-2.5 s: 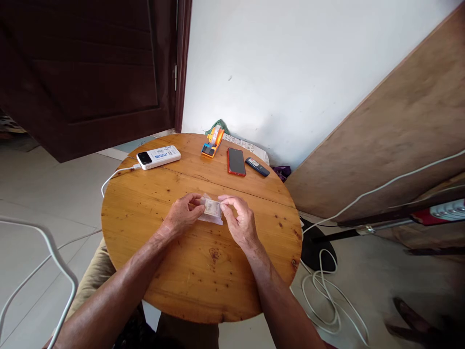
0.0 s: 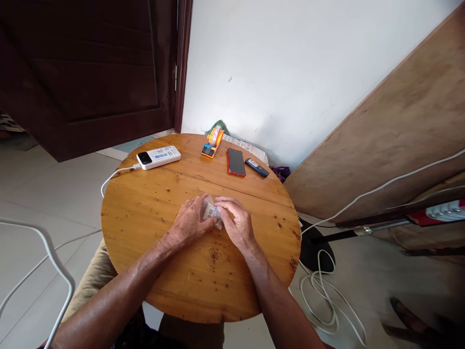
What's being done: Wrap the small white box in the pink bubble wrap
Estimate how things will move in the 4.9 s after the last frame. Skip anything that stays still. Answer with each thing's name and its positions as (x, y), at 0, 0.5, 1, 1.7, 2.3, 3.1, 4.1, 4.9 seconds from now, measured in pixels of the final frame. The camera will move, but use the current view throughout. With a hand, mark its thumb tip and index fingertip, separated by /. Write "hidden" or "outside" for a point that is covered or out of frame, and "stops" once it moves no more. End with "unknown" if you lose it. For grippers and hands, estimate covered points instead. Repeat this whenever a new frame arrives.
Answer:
pink bubble wrap sheet: (211, 212) (213, 211) (217, 195) (219, 198) (217, 200) (217, 203) (215, 198) (211, 210)
left hand: (212, 217)/(209, 194) (215, 220)/(206, 189) (216, 213)/(207, 185) (205, 204)/(205, 204) (197, 204)/(198, 191) (197, 203)/(205, 197) (196, 213)/(202, 187) (206, 255)/(213, 264)
right hand: (221, 206)/(214, 207) (220, 194)/(215, 198) (235, 163)/(233, 166) (230, 195)/(227, 186) (229, 191)/(229, 185) (225, 190)/(224, 194) (241, 195)/(238, 197) (241, 195)/(238, 198)

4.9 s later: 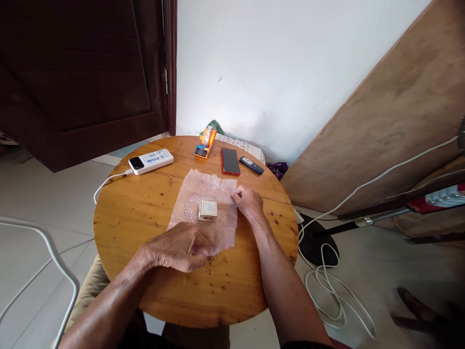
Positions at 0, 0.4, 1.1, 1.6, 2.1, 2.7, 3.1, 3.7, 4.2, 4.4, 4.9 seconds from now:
small white box: (208, 210) (208, 210) (208, 210) (208, 209) (258, 219) stops
left hand: (199, 257)/(206, 265) (206, 249)/(214, 251) (191, 220)/(196, 223) (203, 226)/(201, 190) (212, 249)/(211, 214) (214, 248)/(212, 209) (212, 243)/(209, 215) (213, 204)/(210, 188) (203, 198)/(200, 182) (201, 199)/(196, 187) (188, 258)/(196, 246)
right hand: (236, 194)/(233, 197) (238, 193)/(236, 195) (232, 187)/(227, 185) (211, 217)/(205, 202) (259, 222)/(255, 205) (213, 202)/(205, 194) (221, 195)/(221, 187) (220, 196)/(219, 188) (219, 195)/(224, 187) stops

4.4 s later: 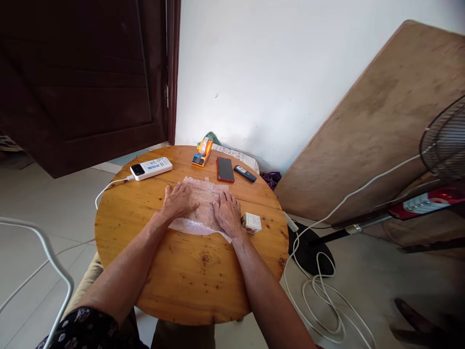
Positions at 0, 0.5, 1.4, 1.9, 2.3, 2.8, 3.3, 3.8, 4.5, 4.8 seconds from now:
small white box: (251, 223) (251, 223) (251, 223) (243, 214) (214, 204) (206, 210) (203, 210) (204, 209) (201, 212) (201, 212)
pink bubble wrap sheet: (202, 208) (199, 218) stops
left hand: (197, 204)/(193, 193) (184, 258)/(192, 247) (217, 249)/(214, 215) (217, 249)/(213, 217) (200, 225)/(206, 213) (185, 213)/(188, 213) stops
right hand: (215, 201)/(219, 193) (215, 201)/(219, 192) (219, 200)/(217, 193) (239, 220)/(239, 209) (209, 207)/(211, 201) (206, 217)/(206, 203) (207, 215)/(206, 202) (208, 216)/(208, 198) (212, 215)/(212, 210) (207, 254)/(203, 250)

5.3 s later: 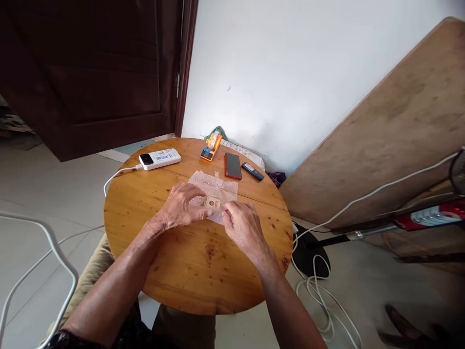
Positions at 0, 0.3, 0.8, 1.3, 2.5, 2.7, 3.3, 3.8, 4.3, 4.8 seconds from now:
pink bubble wrap sheet: (211, 199) (213, 197) (215, 199) (214, 203) (205, 202) (204, 200) (207, 201) (216, 201) (221, 204) (221, 203)
left hand: (210, 211)/(206, 199) (201, 203)/(202, 200) (209, 201)/(208, 203) (209, 206)/(207, 208) (150, 203)/(146, 197) (160, 204)/(151, 189) (192, 204)/(187, 203) (208, 204)/(205, 206) (205, 212)/(211, 212) (209, 211)/(214, 211)
right hand: (227, 213)/(223, 217) (226, 200)/(222, 203) (223, 203)/(221, 206) (223, 209)/(225, 209) (210, 212)/(213, 213) (209, 213)/(212, 212) (209, 213)/(206, 207) (208, 212)/(204, 200) (222, 211)/(215, 194) (221, 209)/(216, 197)

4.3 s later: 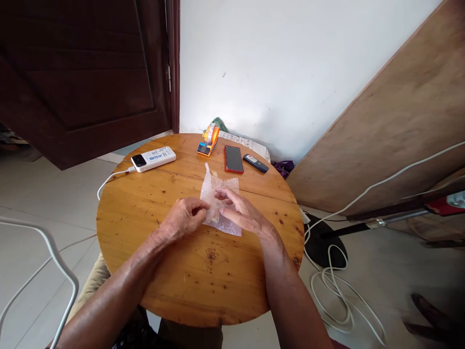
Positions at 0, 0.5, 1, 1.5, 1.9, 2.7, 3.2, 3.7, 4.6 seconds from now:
pink bubble wrap sheet: (220, 202) (220, 201) (221, 204) (219, 201) (216, 201) (210, 199) stops
left hand: (202, 212)/(209, 212) (207, 211)/(213, 210) (208, 212)/(214, 211) (209, 211)/(215, 208) (210, 211)/(214, 212) (206, 211)/(212, 199) (208, 211)/(212, 200) (206, 214)/(218, 200) (207, 214)/(215, 206)
right hand: (221, 210)/(212, 192) (220, 207)/(214, 195) (237, 212)/(238, 210) (226, 213)/(233, 193) (224, 209)/(230, 190) (217, 207)/(221, 188) (222, 207)/(220, 187) (221, 201)/(213, 187) (211, 189)/(215, 186)

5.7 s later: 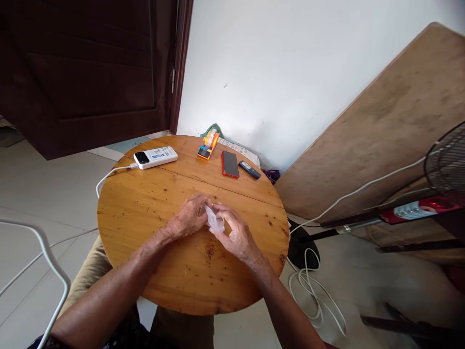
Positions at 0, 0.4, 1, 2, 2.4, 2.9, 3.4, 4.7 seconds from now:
small white box: (215, 220) (215, 214) (209, 217) (210, 215) (210, 211) (206, 206) stops
pink bubble wrap sheet: (214, 219) (214, 214) (209, 215) (210, 212) (209, 209) stops
left hand: (207, 213)/(211, 209) (205, 216)/(215, 206) (211, 212)/(209, 199) (210, 211)/(206, 186) (207, 206)/(204, 187) (205, 201)/(200, 183) (203, 212)/(206, 197) (200, 214)/(211, 198)
right hand: (214, 226)/(212, 219) (217, 218)/(213, 212) (212, 206)/(214, 210) (214, 197)/(211, 199) (210, 194)/(210, 196) (211, 197)/(208, 197) (213, 197)/(208, 197) (227, 173)/(238, 169)

